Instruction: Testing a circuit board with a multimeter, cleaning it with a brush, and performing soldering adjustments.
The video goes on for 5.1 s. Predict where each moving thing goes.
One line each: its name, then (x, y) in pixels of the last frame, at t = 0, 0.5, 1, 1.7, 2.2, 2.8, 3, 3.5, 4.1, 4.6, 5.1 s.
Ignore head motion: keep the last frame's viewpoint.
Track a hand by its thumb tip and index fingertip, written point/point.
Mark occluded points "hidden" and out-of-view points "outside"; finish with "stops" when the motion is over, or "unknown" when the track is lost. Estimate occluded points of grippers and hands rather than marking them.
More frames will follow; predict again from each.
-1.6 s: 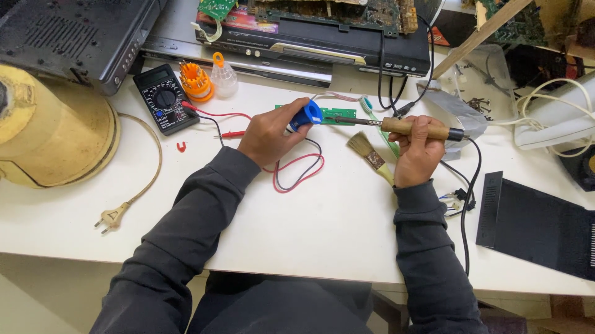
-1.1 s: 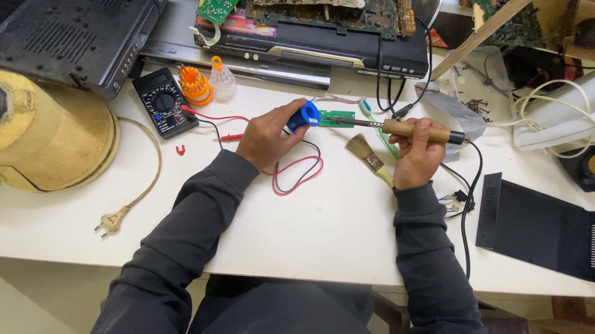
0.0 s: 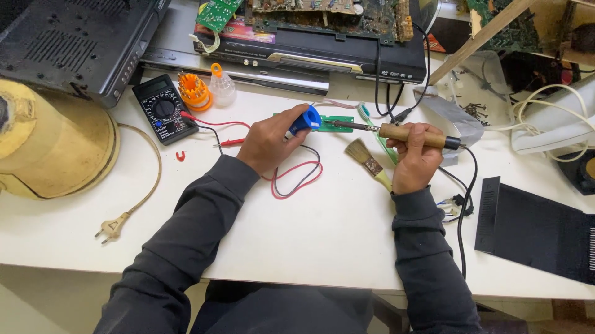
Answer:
blue solder wire spool: (307, 120) (307, 119) (307, 120) (308, 121) (308, 121) (307, 117) (308, 118) (310, 120) (310, 119) (314, 116) (330, 107)
wooden-handled soldering iron: (392, 132) (392, 131) (392, 131) (392, 131) (392, 132) (395, 131) (394, 131) (394, 131) (395, 130) (409, 133) (415, 135)
left hand: (307, 134)/(308, 105) (307, 132)/(308, 104) (307, 134)/(309, 106) (307, 134)/(308, 107) (308, 134)/(309, 107) (308, 131)/(307, 103) (308, 132)/(309, 104) (309, 133)/(311, 105) (309, 132)/(311, 105) (316, 130)/(316, 101) (329, 119)/(331, 91)
right hand: (422, 126)/(416, 126) (420, 126)/(413, 126) (420, 126)/(414, 126) (420, 126)/(414, 126) (420, 126)/(414, 126) (424, 128)/(418, 127) (423, 126)/(417, 127) (422, 126)/(417, 126) (427, 127)/(420, 127) (442, 129)/(434, 131) (450, 132)/(441, 133)

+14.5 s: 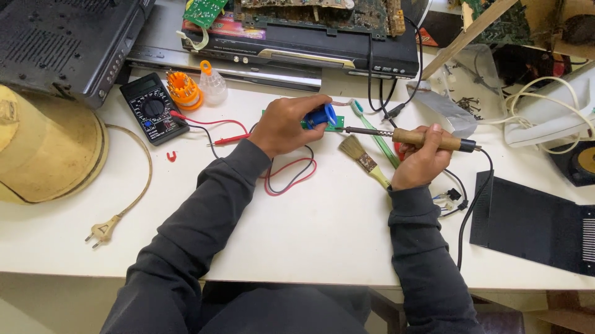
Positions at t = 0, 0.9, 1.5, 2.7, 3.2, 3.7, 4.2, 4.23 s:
blue solder wire spool: (322, 116) (320, 115) (320, 114) (315, 106) stops
left hand: (325, 126)/(330, 97) (324, 125)/(327, 97) (325, 126)/(328, 96) (319, 117)/(322, 87) stops

